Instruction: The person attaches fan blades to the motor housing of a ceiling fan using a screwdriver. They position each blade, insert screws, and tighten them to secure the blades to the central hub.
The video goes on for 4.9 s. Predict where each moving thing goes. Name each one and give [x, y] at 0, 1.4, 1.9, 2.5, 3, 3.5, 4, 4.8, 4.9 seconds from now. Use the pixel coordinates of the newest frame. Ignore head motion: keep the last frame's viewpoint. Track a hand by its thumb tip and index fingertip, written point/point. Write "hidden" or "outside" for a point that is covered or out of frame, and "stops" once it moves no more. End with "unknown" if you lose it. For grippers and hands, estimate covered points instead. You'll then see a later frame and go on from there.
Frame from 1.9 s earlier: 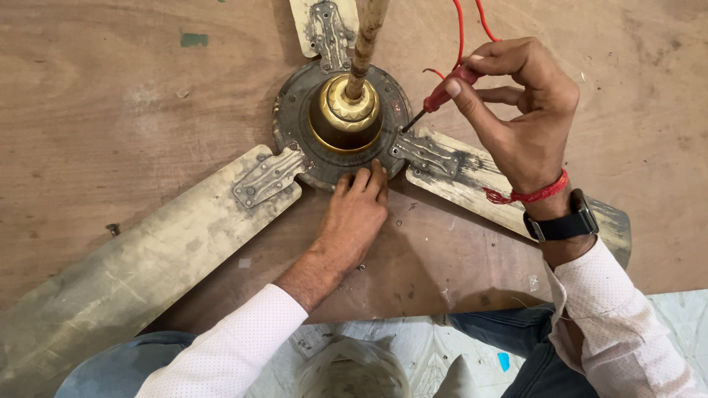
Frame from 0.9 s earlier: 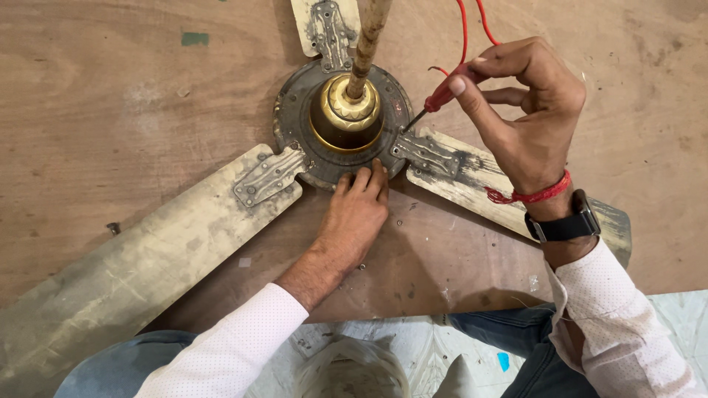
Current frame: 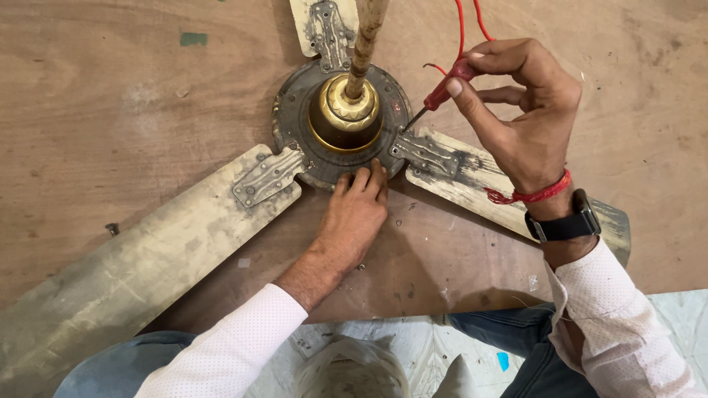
pair of red wires: [471, 22] hidden hidden hidden outside [246, 17] stops
right hand: [454, 81]/[477, 63] [452, 89]/[468, 75] [453, 91]/[466, 74] [451, 84]/[466, 72] [451, 82]/[467, 70] [453, 83]/[473, 68] [454, 80]/[477, 66] [461, 77]/[481, 62] [463, 76]/[481, 61]

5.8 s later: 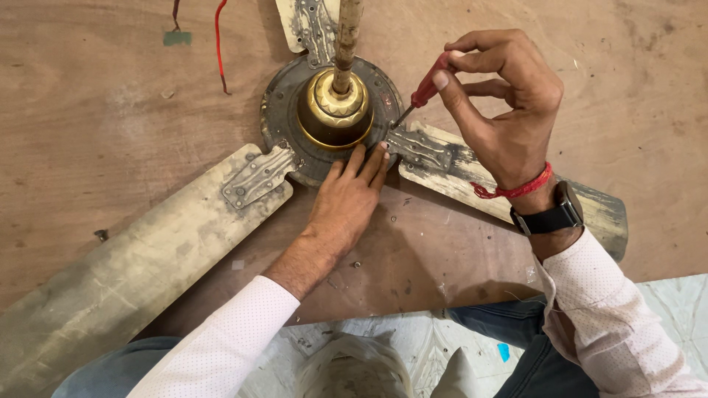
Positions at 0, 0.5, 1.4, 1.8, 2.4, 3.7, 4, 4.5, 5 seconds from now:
red-handled screwdriver: [424, 93] [424, 92] [424, 92] [423, 93] [424, 91] [426, 92] [430, 90] [441, 99] [451, 112]
right hand: [439, 69]/[454, 61] [440, 69]/[454, 60] [444, 66]/[457, 54] [447, 72]/[458, 57] [445, 69]/[459, 56] [443, 65]/[464, 65] [450, 62]/[466, 59] [466, 71]/[480, 63] [472, 93]/[481, 82]

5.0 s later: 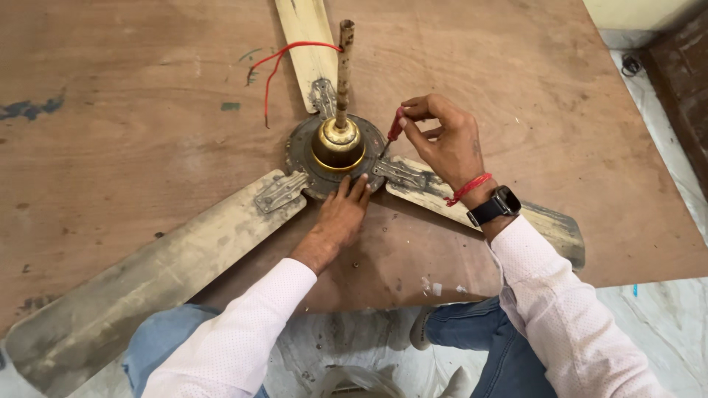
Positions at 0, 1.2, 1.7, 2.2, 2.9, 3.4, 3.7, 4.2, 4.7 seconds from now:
left hand: [352, 222]/[366, 185] [305, 221]/[303, 180] [290, 215]/[293, 180] stops
right hand: [404, 121]/[408, 114] [400, 117]/[405, 107] [400, 113]/[405, 102] [397, 115]/[399, 103] stops

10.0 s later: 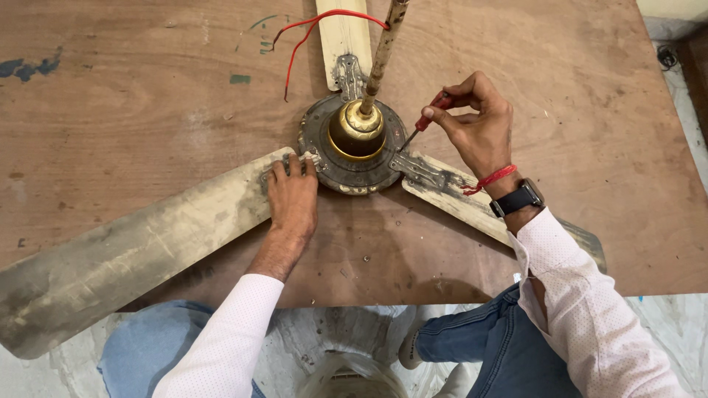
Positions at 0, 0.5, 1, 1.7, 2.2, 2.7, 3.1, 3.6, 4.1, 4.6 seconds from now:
right hand: [428, 107]/[449, 96] [428, 108]/[443, 95] [420, 107]/[438, 97] [429, 104]/[438, 87] [430, 102]/[448, 87] [433, 107]/[441, 86] [434, 101]/[453, 89] [431, 109]/[444, 92] [425, 104]/[446, 96] [426, 113]/[437, 95]

